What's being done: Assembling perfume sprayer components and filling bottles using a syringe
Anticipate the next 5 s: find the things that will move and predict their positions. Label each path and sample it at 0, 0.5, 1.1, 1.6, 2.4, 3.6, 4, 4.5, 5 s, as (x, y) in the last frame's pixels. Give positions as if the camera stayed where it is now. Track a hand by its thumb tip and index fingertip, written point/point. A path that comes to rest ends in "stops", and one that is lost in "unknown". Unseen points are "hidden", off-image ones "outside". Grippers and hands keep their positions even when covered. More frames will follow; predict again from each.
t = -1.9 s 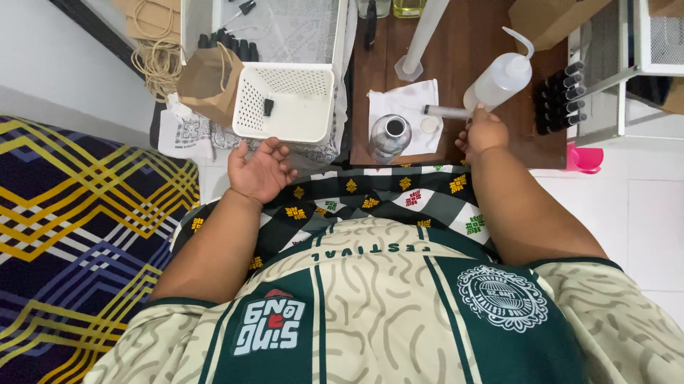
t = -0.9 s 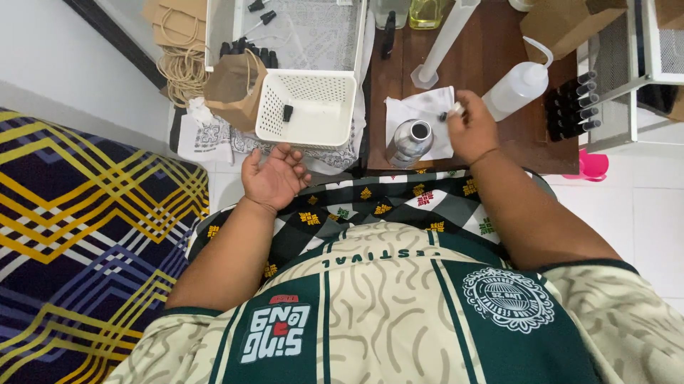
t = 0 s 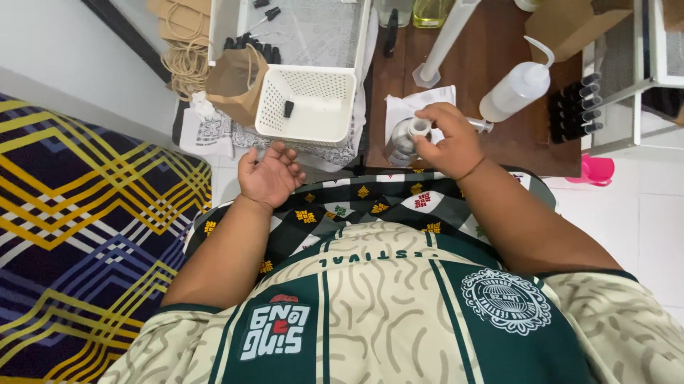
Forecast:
silver aluminium bottle: (404, 142) (403, 141) (398, 144) (395, 145) (395, 145) (396, 147) (393, 146) stops
left hand: (250, 151)/(280, 147) (251, 149)/(281, 145) (248, 148)/(279, 143) (245, 150)/(276, 144) (243, 151)/(275, 145) (238, 152)/(269, 144) stops
right hand: (413, 136)/(417, 113) (411, 140)/(416, 116) (405, 142)/(412, 109) (405, 138)/(403, 112) (406, 135)/(408, 117) (404, 132)/(419, 111) (400, 127)/(417, 110) (403, 142)/(401, 117) (399, 139)/(405, 125)

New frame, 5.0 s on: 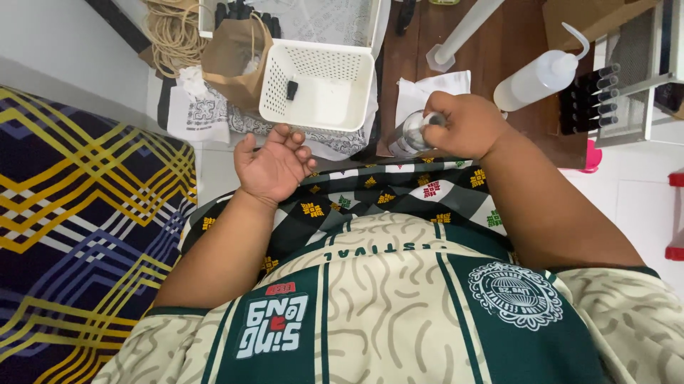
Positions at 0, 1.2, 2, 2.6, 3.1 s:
small white bottle cap: (436, 122) (535, 30) (544, 9) stops
silver aluminium bottle: (414, 134) (494, 53) (503, 43) stops
plastic squeeze wash bottle: (535, 80) (535, 80) (535, 80) (545, 80) outside
left hand: (247, 137)/(284, 130) (253, 139)/(283, 135) (258, 133)/(287, 130) (258, 135)/(287, 131) (271, 126)/(301, 122)
right hand: (424, 131)/(430, 115) (524, 28)/(543, 23) (538, 52)/(560, 25) (523, 73)/(579, 72) (612, 8)/outside

